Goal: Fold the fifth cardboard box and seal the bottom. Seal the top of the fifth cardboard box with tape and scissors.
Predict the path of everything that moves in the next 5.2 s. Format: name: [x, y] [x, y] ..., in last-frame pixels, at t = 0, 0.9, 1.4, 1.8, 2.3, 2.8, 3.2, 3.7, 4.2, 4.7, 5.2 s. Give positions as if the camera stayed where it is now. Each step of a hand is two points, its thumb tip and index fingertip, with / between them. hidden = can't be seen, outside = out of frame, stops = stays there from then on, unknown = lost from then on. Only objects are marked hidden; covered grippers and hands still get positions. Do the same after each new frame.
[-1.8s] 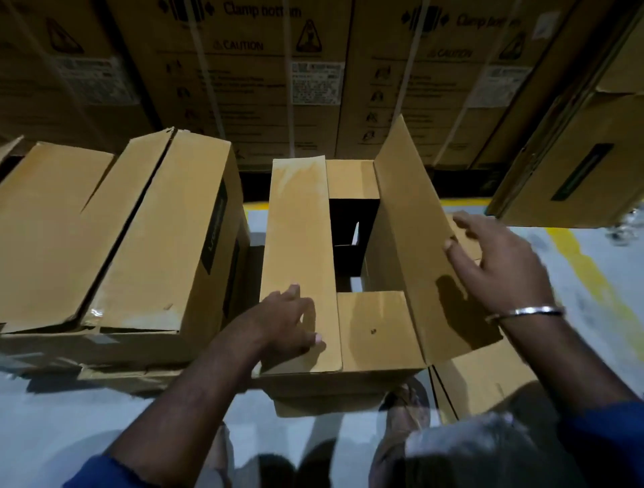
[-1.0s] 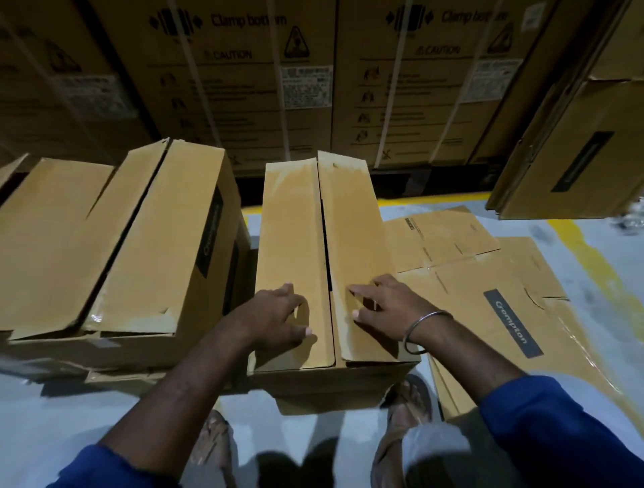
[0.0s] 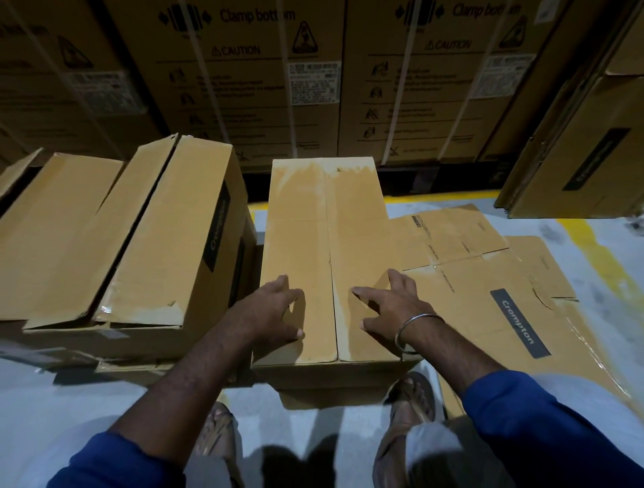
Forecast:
brown cardboard box: [331, 270] [334, 264] [336, 253] stops
roll of clear tape: hidden hidden hidden hidden hidden hidden hidden hidden hidden [165, 345] [254, 301]
purple-handled scissors: hidden hidden hidden outside outside outside outside outside outside [294, 252] [329, 215]
left hand: [303, 330]/[303, 285] [310, 328]/[300, 290] [184, 378]/[185, 353] outside unknown
right hand: [363, 322]/[354, 285] [357, 311]/[348, 284] [201, 338]/[194, 343] outside unknown

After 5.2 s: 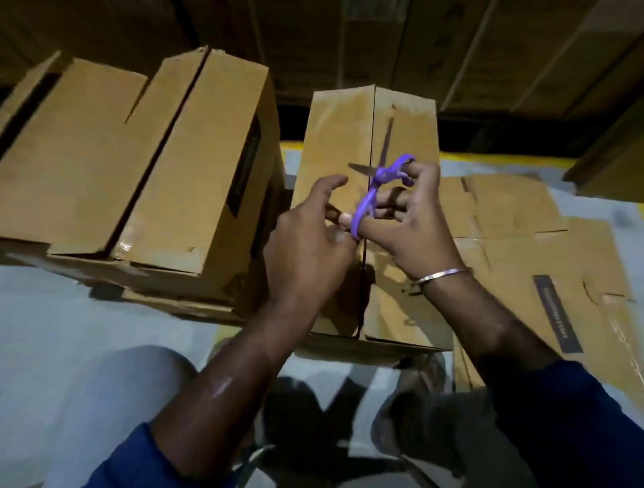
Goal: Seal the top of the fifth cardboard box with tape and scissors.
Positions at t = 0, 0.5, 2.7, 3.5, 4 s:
roll of clear tape: [278, 285] [352, 251] [358, 145] [372, 183] [368, 195]
purple-handled scissors: [380, 178] [409, 163] [380, 51] [375, 90] [375, 138]
left hand: [351, 223]/[342, 174] [375, 249]/[348, 187] [374, 157]/[373, 167] [374, 173]/[380, 201] [370, 174]/[373, 201]
right hand: [351, 221]/[395, 174] [411, 200]/[432, 167] [380, 74]/[390, 62] [372, 107]/[378, 95] [367, 159]/[374, 144]

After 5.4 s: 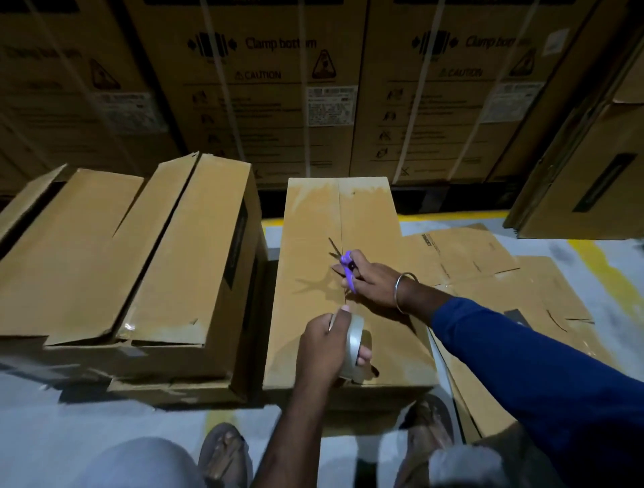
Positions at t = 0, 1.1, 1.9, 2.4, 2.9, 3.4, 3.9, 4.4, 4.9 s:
brown cardboard box: [344, 287] [344, 287] [330, 300] [327, 270] stops
roll of clear tape: [349, 344] [344, 464] [319, 467] [328, 399] [314, 386] [306, 403] [309, 411] stops
purple-handled scissors: [345, 263] [339, 360] [345, 379] [346, 338] [331, 318] [331, 321] [360, 359] [331, 361] [328, 360]
left hand: [347, 304]/[357, 326] [348, 422]/[306, 393] [321, 432]/[300, 406] [330, 370]/[305, 349] [316, 360]/[296, 346] [314, 378]/[309, 374] [315, 385]/[314, 387] stops
right hand: [350, 281]/[346, 266] [351, 382]/[344, 358] [360, 393]/[355, 375] [355, 358]/[355, 335] [339, 332]/[337, 314] [344, 334]/[338, 317] [362, 374]/[377, 376] [332, 371]/[348, 373] [328, 376]/[348, 369]

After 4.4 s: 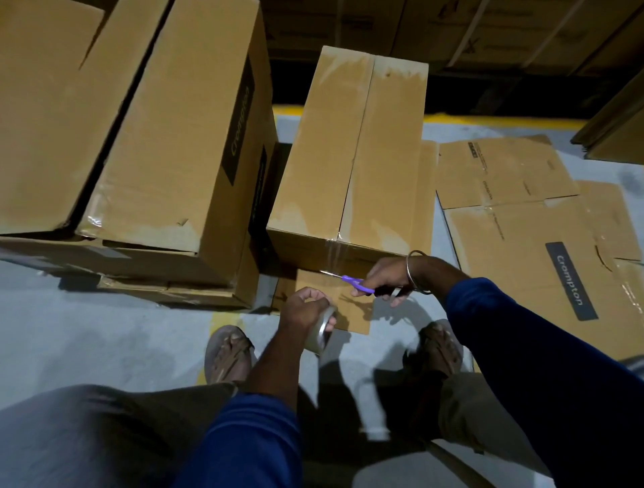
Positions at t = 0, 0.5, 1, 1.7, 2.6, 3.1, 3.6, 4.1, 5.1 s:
brown cardboard box: [352, 169] [352, 169] [352, 169] [352, 169] [376, 173] stops
roll of clear tape: [319, 328] [318, 326] [300, 358] [283, 291] [333, 270] [346, 255] [364, 256] [377, 259] [275, 255]
purple-handled scissors: [351, 282] [347, 280] [353, 310] [326, 267] [454, 217] [449, 159] [421, 183] [467, 177] [532, 216]
left hand: [328, 301]/[327, 304] [330, 302]/[326, 303] [312, 330]/[309, 340] [287, 270]/[285, 269] [340, 243]/[337, 245] [377, 225]/[366, 229] [407, 230]/[392, 232] [399, 253]/[382, 257] [296, 254]/[282, 240]
right hand: [353, 293]/[369, 296] [348, 297]/[369, 292] [364, 324]/[377, 316] [327, 287]/[332, 269] [437, 231]/[460, 221] [431, 186]/[456, 167] [434, 218]/[439, 182] [477, 220]/[470, 188] [533, 236]/[547, 223]

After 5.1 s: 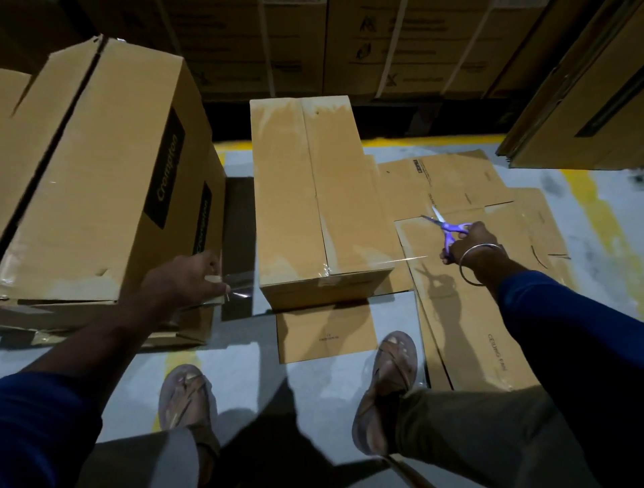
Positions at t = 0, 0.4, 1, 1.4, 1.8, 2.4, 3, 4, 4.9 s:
roll of clear tape: [209, 291] [214, 291] [212, 295] [209, 304] [210, 304] [212, 303] [219, 298] [202, 284] [145, 294]
purple-handled scissors: [448, 228] [416, 255] [432, 253] [305, 290] [272, 301] [243, 318] [244, 309] [241, 335] [299, 225]
left hand: [231, 287]/[217, 275] [234, 285]/[237, 266] [233, 283]/[227, 283] [229, 287]/[223, 292] [230, 283]/[227, 287] [234, 284]/[228, 284] [238, 283]/[226, 281] [227, 270]/[213, 271] [185, 245]/[175, 256]
right hand: [450, 247]/[461, 234] [412, 259]/[422, 261] [415, 263]/[436, 261] [304, 308]/[317, 280] [255, 323]/[267, 310] [224, 318]/[235, 340] [231, 310]/[237, 331] [230, 357]/[255, 358] [312, 238]/[316, 231]

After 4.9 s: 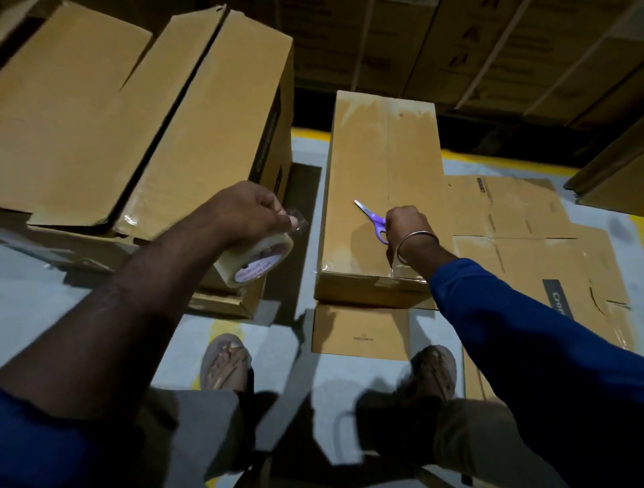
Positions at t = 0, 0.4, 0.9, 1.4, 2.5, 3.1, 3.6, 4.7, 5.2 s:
brown cardboard box: [382, 199] [382, 199] [382, 199] [382, 199] [382, 199] [382, 199] [382, 199] [386, 203] [404, 202]
roll of clear tape: [255, 258] [262, 258] [268, 258] [281, 260] [300, 259] [300, 267] [312, 268] [313, 259] [363, 265]
purple-handled scissors: [376, 220] [379, 222] [379, 222] [379, 222] [379, 222] [379, 222] [380, 221] [459, 226] [496, 183]
left hand: [299, 217]/[286, 226] [308, 217]/[294, 227] [317, 220]/[300, 228] [332, 227]/[315, 233] [346, 235]/[334, 237] [341, 243]/[328, 243] [342, 252]/[322, 244] [334, 253]/[319, 238] [386, 250]/[360, 240]
right hand: [388, 236]/[392, 230] [324, 273]/[321, 267] [339, 278]/[340, 268] [421, 284]/[440, 282] [459, 299]/[469, 278] [460, 272]/[470, 262] [409, 239]/[406, 239] [452, 239]/[461, 255] [495, 193]/[503, 197]

